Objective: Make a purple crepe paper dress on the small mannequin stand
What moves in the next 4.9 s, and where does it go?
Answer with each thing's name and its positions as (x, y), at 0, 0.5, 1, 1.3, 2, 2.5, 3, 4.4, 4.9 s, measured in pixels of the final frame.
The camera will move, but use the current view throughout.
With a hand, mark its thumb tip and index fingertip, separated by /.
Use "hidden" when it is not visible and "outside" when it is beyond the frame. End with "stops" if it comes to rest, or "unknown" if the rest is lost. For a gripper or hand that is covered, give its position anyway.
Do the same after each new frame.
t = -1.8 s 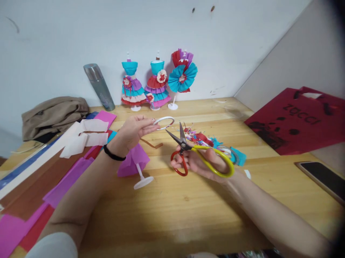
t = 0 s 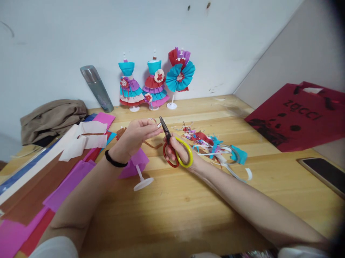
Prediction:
scissors with red and yellow handles: (171, 143) (182, 144) (183, 157) stops
thin white tape roll: (153, 125) (150, 117) (154, 118) (159, 133) (165, 139) (160, 146) stops
small snippet of white tape: hidden hidden hidden hidden hidden hidden (151, 134) hidden (143, 154)
left hand: (163, 126)/(156, 130) (148, 116)/(142, 121) (144, 115)/(138, 121) (149, 124)/(144, 128) (148, 124)/(148, 128) (147, 124)/(143, 131) (152, 134)/(145, 138) (148, 122)/(144, 131) (137, 177)/(139, 151)
right hand: (169, 136)/(166, 145) (177, 143)/(177, 151) (180, 144)/(178, 138) (172, 116)/(164, 128) (164, 125)/(165, 137) (158, 140)/(154, 136) (158, 137)/(160, 133) (162, 135)/(167, 138) (147, 150)/(151, 150)

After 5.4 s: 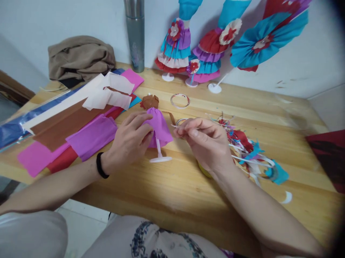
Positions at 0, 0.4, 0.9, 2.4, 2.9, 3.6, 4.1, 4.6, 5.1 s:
left hand: (151, 131)/(155, 134) (154, 129)/(155, 134) (154, 132)/(156, 135) (154, 129)/(155, 133) (152, 125)/(153, 129) (153, 125)/(154, 129) (152, 124)/(154, 128) (157, 135)/(161, 135) (155, 137)/(160, 128)
right hand: (187, 129)/(185, 133) (188, 130)/(186, 129) (174, 131)/(176, 131) (165, 137)/(161, 140) (162, 138)/(161, 143) stops

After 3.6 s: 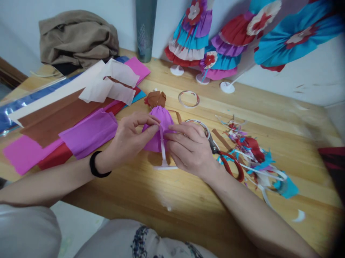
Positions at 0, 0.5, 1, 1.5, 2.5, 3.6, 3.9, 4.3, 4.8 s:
left hand: (160, 127)/(161, 131) (159, 126)/(161, 130) (164, 139)/(168, 139) (161, 140)/(168, 131) (155, 146)/(171, 136) (162, 142)/(163, 148) (161, 142)/(164, 148) (163, 143)/(170, 145) (166, 143)/(168, 145)

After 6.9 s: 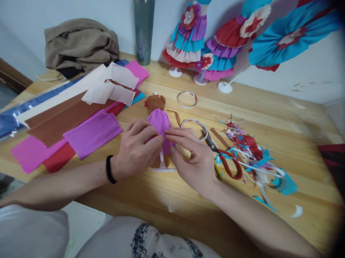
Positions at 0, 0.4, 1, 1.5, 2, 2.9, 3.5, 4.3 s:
left hand: (163, 138)/(161, 144) (162, 139)/(162, 144) (161, 141)/(162, 145) (158, 141)/(162, 143) (159, 137)/(160, 137) (156, 136)/(161, 132) (159, 139)/(160, 139) (158, 152)/(160, 163)
right hand: (173, 145)/(161, 141) (173, 145)/(162, 138) (172, 145)/(162, 143) (172, 144)/(163, 145) (169, 147)/(161, 146) (170, 151)/(163, 150) (156, 171)/(161, 176) (155, 166)/(159, 168)

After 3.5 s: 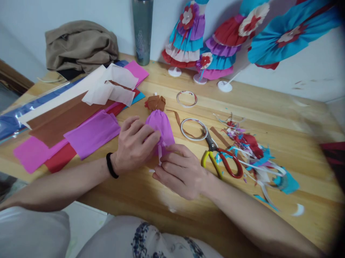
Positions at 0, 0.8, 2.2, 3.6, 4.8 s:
left hand: (158, 138)/(159, 139) (157, 152)/(159, 162) (164, 148)/(162, 157) (162, 146)/(162, 156) (161, 146)/(162, 156)
right hand: (156, 171)/(161, 176) (155, 165)/(159, 167) (169, 154)/(166, 158) stops

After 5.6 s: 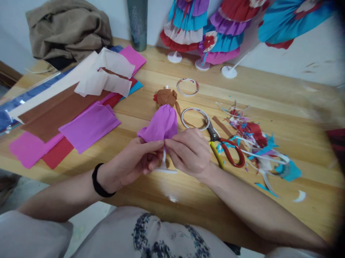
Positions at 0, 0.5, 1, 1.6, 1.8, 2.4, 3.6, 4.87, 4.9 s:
left hand: (169, 141)/(163, 155) (164, 140)/(161, 150) (169, 147)/(159, 154) (169, 145)/(159, 149) (168, 144)/(159, 148) (174, 142)/(161, 149) (176, 140)/(163, 150) (176, 141)/(168, 141) (177, 140)/(169, 140)
right hand: (168, 143)/(164, 148) (169, 148)/(162, 146) (170, 148)/(161, 145) (172, 146)/(161, 145) (173, 145)/(162, 147) (176, 144)/(165, 142) (179, 138)/(170, 138) (168, 134)/(161, 132) (168, 135)/(161, 132)

